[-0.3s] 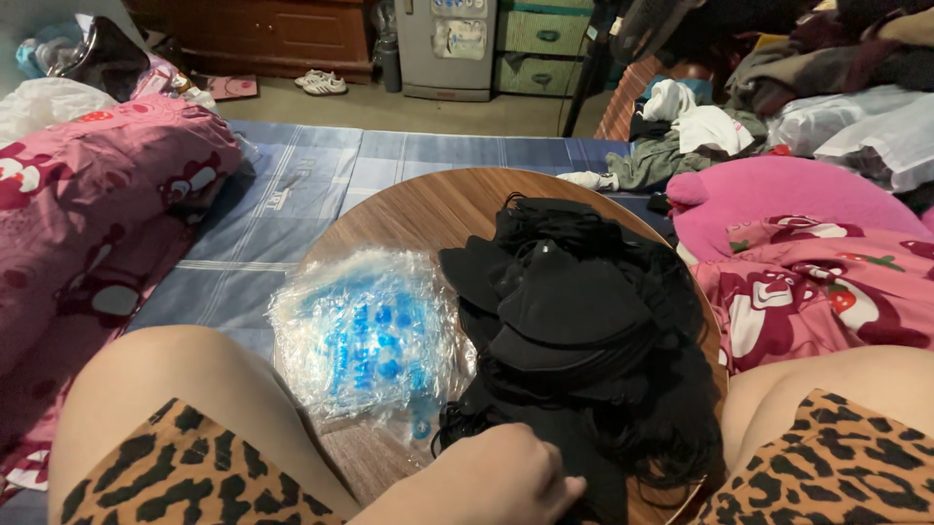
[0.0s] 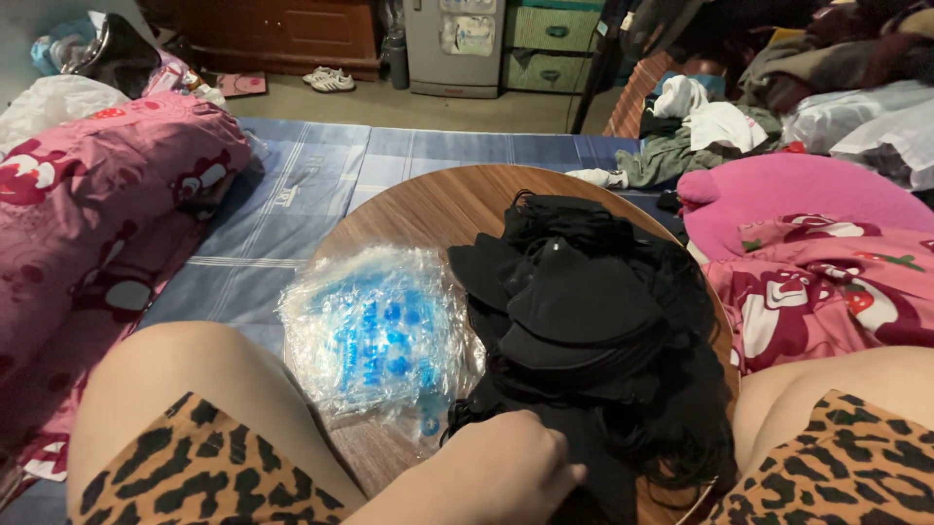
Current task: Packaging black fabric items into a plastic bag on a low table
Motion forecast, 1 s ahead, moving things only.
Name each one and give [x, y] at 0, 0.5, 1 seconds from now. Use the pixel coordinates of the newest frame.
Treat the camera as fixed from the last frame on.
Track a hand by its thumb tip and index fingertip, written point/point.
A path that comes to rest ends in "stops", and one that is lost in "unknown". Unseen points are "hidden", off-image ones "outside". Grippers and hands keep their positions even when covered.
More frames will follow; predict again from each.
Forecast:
left hand: [572, 479]/[537, 480] [568, 490]/[538, 492] [553, 457]/[530, 466]

